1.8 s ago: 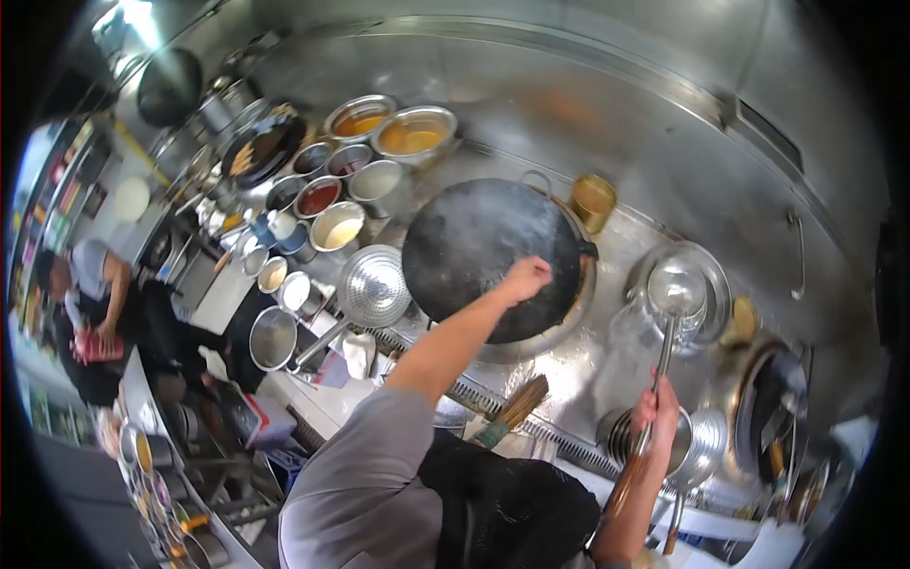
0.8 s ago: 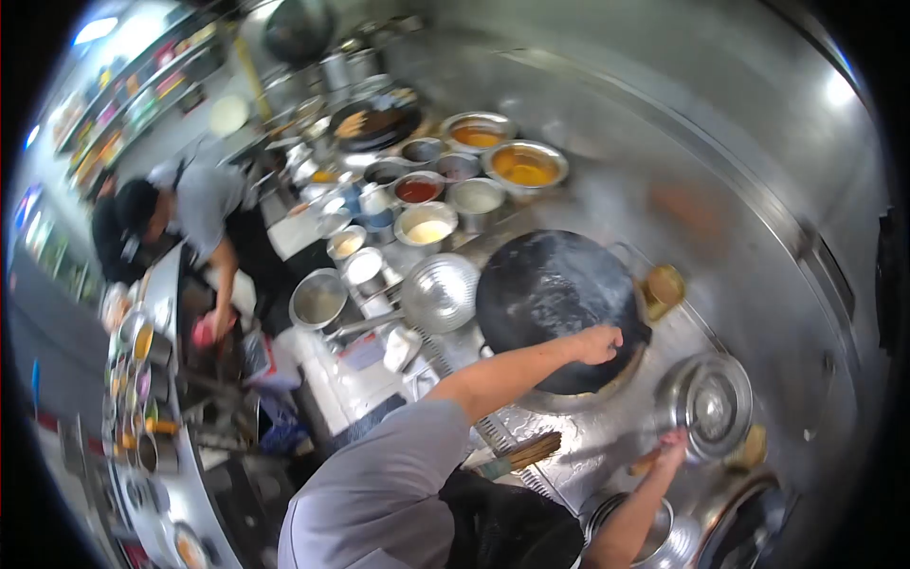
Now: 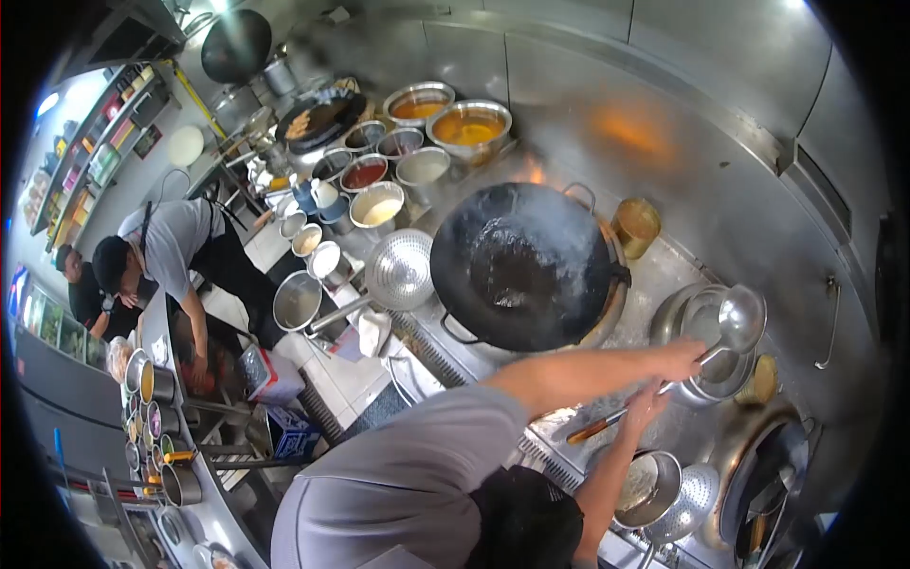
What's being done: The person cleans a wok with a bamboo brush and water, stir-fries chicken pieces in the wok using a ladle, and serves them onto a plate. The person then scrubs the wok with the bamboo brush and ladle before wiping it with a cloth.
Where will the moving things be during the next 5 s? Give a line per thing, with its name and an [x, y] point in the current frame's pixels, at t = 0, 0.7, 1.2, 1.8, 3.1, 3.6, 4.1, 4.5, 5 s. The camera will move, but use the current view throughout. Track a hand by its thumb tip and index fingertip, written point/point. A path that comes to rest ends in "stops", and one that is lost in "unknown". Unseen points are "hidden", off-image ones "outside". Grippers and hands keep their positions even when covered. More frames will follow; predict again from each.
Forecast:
steel ladle with wooden handle: [697, 363] [670, 358] [647, 353] [611, 401] [596, 424] stops
bamboo wok brush: [506, 419] [506, 419] [506, 419] [506, 419] [642, 395] [548, 406] [560, 363] [476, 254] [519, 246]
small white cloth: [373, 331] [373, 331] [373, 331] hidden [375, 323] [371, 325] [449, 325] [456, 332] [460, 338]
left hand: [697, 362]/[692, 353] [404, 319]/[398, 315] [535, 291]/[531, 285] [435, 288]/[442, 279] [369, 323]/[379, 309] [370, 317]/[381, 311] [441, 309]/[455, 315] [462, 331]/[464, 320] [466, 336]/[464, 325]
right hand: [659, 373]/[653, 376] [672, 365]/[675, 363] [634, 390]/[641, 378] [582, 429]/[608, 414] [584, 418]/[637, 424] [521, 434]/[549, 421] [542, 415]/[575, 395] [486, 278]/[502, 264] [521, 271]/[540, 255]

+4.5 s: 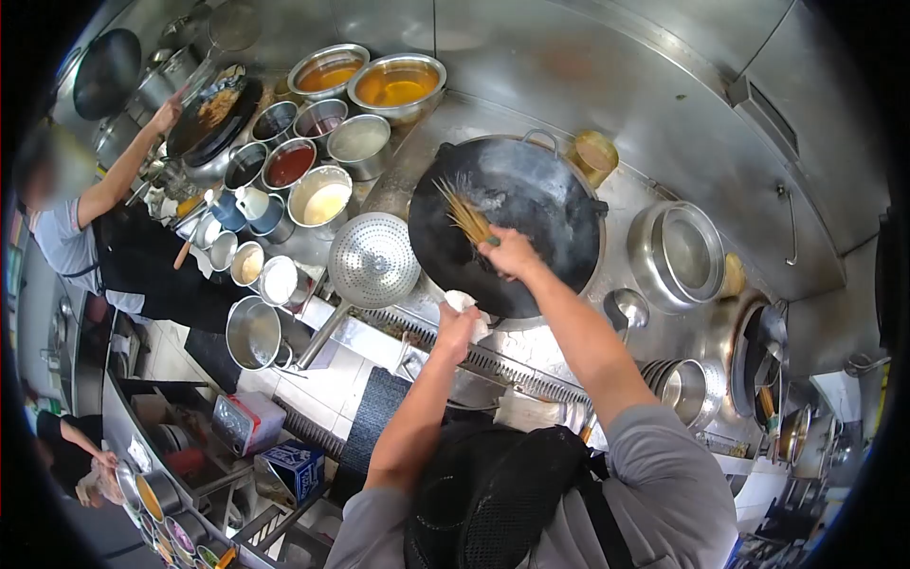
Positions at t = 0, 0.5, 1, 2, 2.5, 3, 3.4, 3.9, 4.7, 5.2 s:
black wok: [505, 228] [502, 227] [505, 228] [509, 226] [508, 230] [537, 222] [596, 255] [514, 228] [558, 266] [514, 226]
bamboo wok brush: [472, 225] [504, 204] [561, 214] [510, 286] [570, 397] [571, 276] [605, 300] [696, 264] [637, 310] [716, 235]
small white cloth: [466, 313] [471, 315] [463, 311] [463, 309] [465, 317] [495, 347] [503, 342] [461, 309] [462, 353] [456, 299]
left hand: [475, 310]/[470, 297] [480, 314]/[470, 302] [470, 309]/[465, 297] [470, 304]/[470, 297] [472, 305]/[472, 297] [487, 337]/[472, 313] [493, 343]/[485, 304] [464, 300]/[454, 291] [467, 353]/[453, 325] [463, 300]/[456, 286]
right hand: [488, 248]/[495, 227] [510, 229]/[522, 207] [570, 237]/[569, 213] [538, 299]/[534, 269] [572, 420]/[600, 394] [597, 304]/[585, 290] [623, 332]/[612, 309] [682, 323]/[711, 303] [611, 364]/[627, 342] [714, 283]/[740, 256]

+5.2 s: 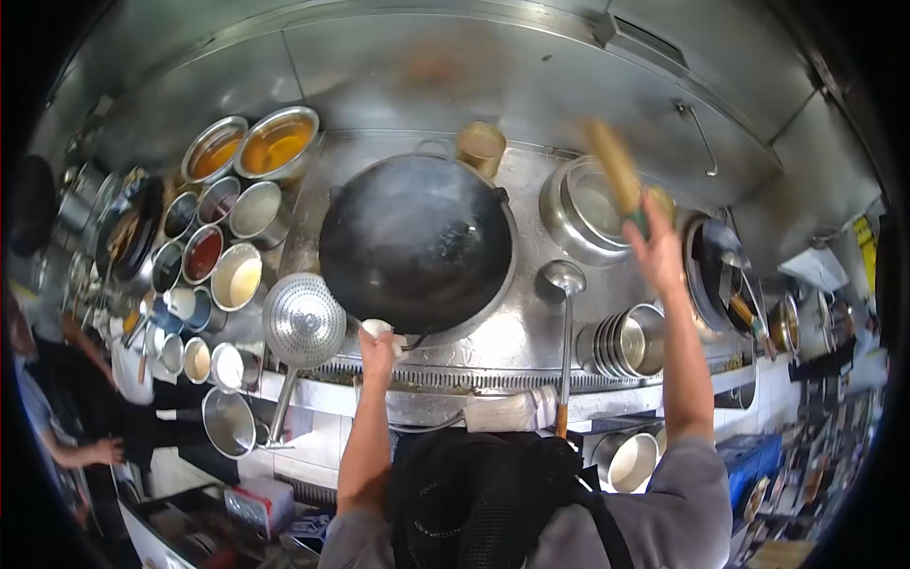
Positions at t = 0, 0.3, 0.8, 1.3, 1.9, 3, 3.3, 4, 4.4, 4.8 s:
bamboo wok brush: [617, 178] [611, 125] [519, 222] [488, 368] [493, 355] stops
small white cloth: [381, 333] [387, 337] [369, 350] [331, 388] hidden [321, 388] stops
perforated skimmer with wooden handle: [674, 334] [674, 334] [674, 334] [674, 334] [674, 338] [730, 255] [725, 261] stops
small round steel strainer: hidden hidden hidden hidden hidden [671, 332] [671, 332] [710, 304] [726, 252] hidden
left hand: [391, 331]/[381, 320] [393, 327]/[385, 321] [371, 333]/[371, 331] [327, 396]/[319, 375] [414, 363]/[408, 341] [579, 354]/[582, 344] [575, 357]/[578, 348] [564, 350]/[566, 340] [529, 355]/[528, 345] unknown
right hand: [626, 227]/[645, 190] [532, 155]/[592, 148] [515, 262]/[529, 229] [489, 384]/[506, 371] [682, 390]/[694, 382] [725, 298]/[731, 295] [709, 292]/[712, 288] [724, 320]/[722, 317] [739, 251]/[738, 249] unknown

